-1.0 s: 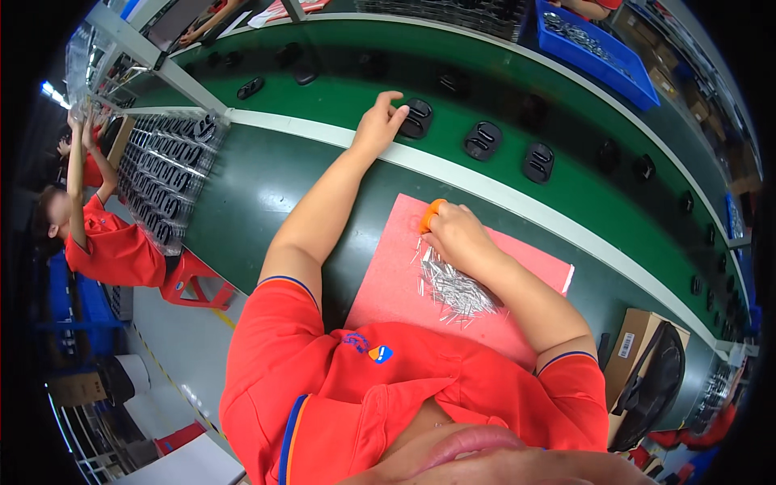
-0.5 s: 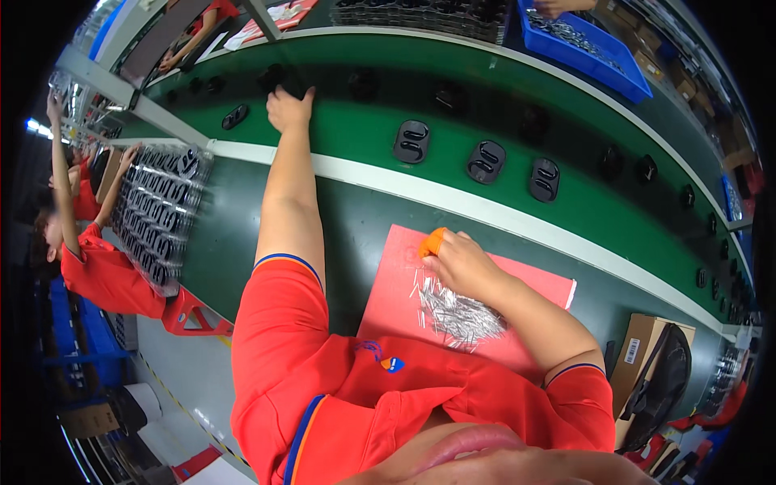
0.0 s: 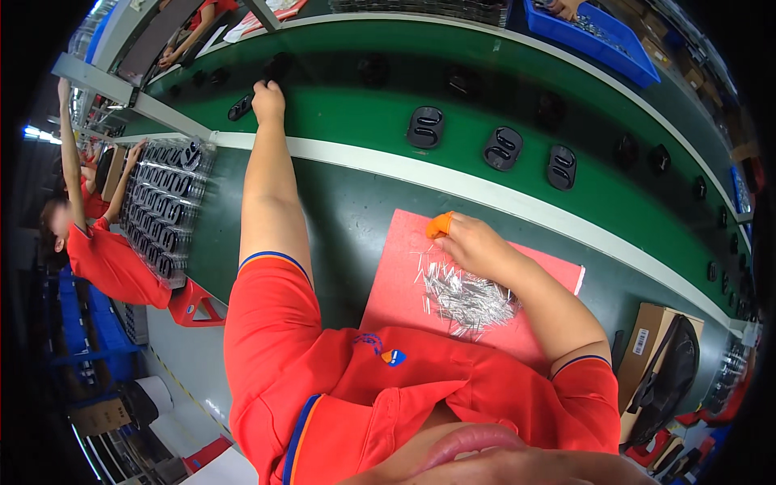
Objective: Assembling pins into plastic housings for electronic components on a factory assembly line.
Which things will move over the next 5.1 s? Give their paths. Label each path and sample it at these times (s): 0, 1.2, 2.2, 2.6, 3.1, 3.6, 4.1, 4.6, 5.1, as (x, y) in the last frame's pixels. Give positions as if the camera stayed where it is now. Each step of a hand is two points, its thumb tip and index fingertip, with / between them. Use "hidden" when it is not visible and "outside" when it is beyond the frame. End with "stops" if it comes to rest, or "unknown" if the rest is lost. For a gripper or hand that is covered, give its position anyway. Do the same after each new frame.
black oval plastic housing: (270, 82) (494, 235) (380, 129) (417, 131) stops
black oval plastic housing: (240, 108) (240, 108) (240, 108) (272, 102) (317, 99) (483, 232) (468, 223) (462, 214) (462, 204)
left hand: (273, 78)/(263, 81) (467, 183)/(471, 172) (381, 103)/(374, 93) (272, 106)/(265, 95) (312, 94)/(314, 95) (468, 178)/(472, 162) (465, 181)/(467, 169) (462, 180)/(461, 169) (463, 180)/(460, 167)
right hand: (438, 242)/(434, 230) (487, 175)/(488, 161) (451, 241)/(438, 229) (446, 243)/(442, 229) (459, 195)/(454, 174) (506, 161)/(506, 147) (480, 172)/(480, 160) (478, 170)/(470, 158) (479, 165)/(475, 152)

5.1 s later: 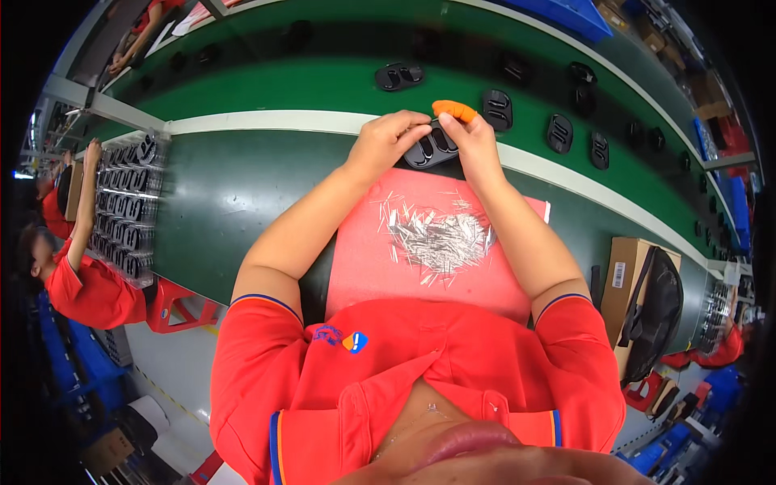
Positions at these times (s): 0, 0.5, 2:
black oval plastic housing: (432, 145) (428, 152) (312, 73)
left hand: (426, 134)/(423, 123) (422, 136)/(419, 126) (448, 181)/(447, 174)
right hand: (441, 119)/(436, 108) (437, 122)/(430, 113) (390, 197)/(381, 187)

